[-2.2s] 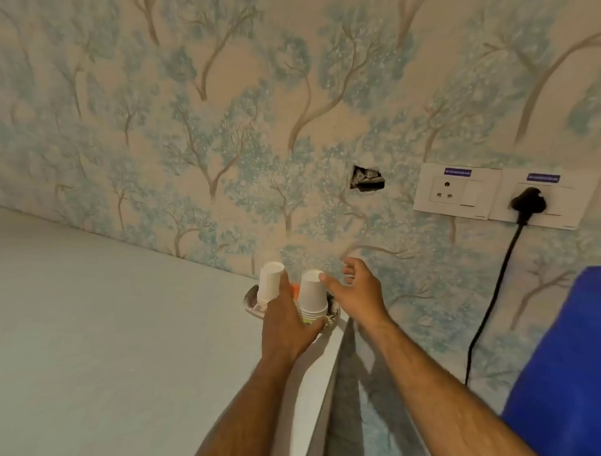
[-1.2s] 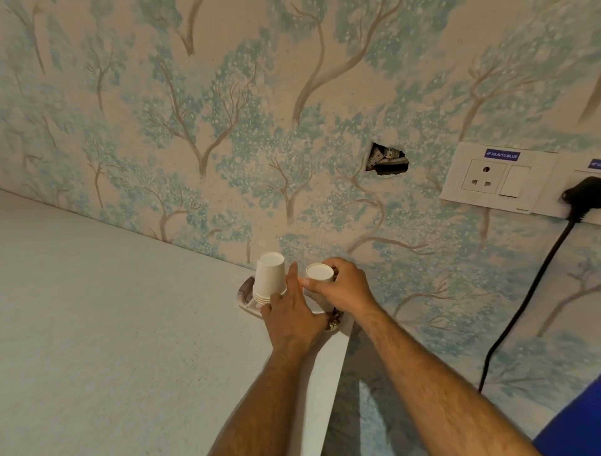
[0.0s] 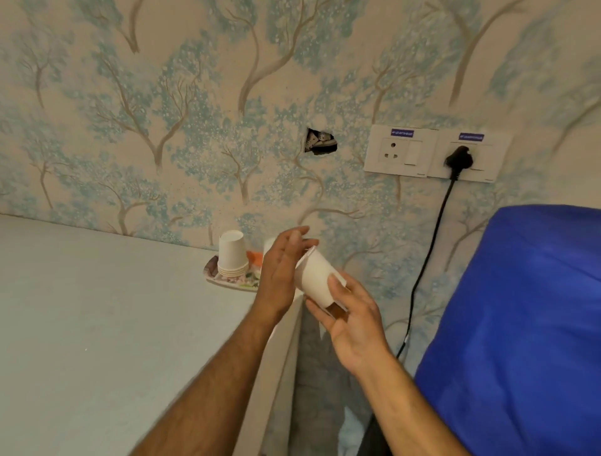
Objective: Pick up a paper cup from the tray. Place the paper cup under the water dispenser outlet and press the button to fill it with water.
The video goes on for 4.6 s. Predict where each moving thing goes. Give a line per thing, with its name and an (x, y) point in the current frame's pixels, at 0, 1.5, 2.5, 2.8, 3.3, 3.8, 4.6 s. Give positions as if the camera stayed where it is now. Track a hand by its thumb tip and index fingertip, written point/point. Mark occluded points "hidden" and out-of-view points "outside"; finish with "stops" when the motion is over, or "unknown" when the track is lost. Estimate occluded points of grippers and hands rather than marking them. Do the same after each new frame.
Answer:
white paper cup: (320, 278) outside outside stops
left hand: (297, 235)/(311, 231) outside stops
right hand: (327, 281)/(325, 272) outside outside outside outside outside outside

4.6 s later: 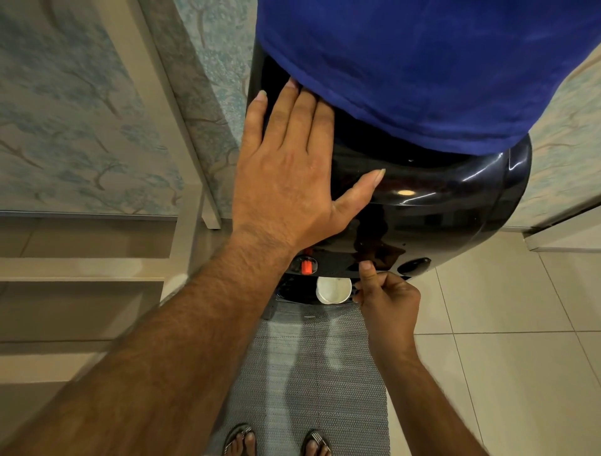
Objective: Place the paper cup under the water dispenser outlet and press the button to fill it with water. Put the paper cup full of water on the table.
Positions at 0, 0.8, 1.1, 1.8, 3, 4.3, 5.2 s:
white paper cup: (333, 290) (333, 290) (333, 290) (333, 290) (333, 290) (337, 301) (439, 284)
left hand: (371, 164)/(314, 97) (371, 163)/(313, 97) (370, 163)/(312, 98) (370, 162)/(311, 98) (372, 162)/(311, 98) (368, 163)/(312, 99) (347, 150)/(276, 44)
right hand: (363, 261)/(357, 289) (363, 260)/(357, 289) (364, 260)/(359, 292) (363, 261)/(358, 290) (352, 299)/(362, 297) (314, 311)/(342, 287) (338, 350)/(404, 232)

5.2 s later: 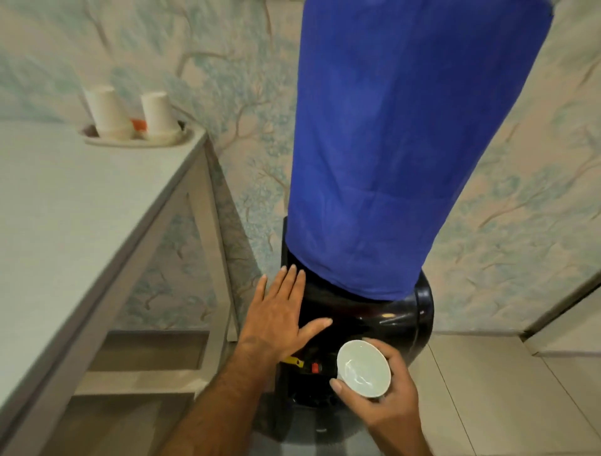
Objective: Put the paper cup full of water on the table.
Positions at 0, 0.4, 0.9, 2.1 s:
white paper cup: (362, 370) (312, 289) (153, 210) (44, 240)
left hand: (330, 317)/(300, 268) (262, 252)/(227, 203) (65, 228)/(23, 184) outside
right hand: (331, 404)/(358, 350) (275, 307)/(309, 266) (91, 216)/(156, 177) outside/(42, 203)

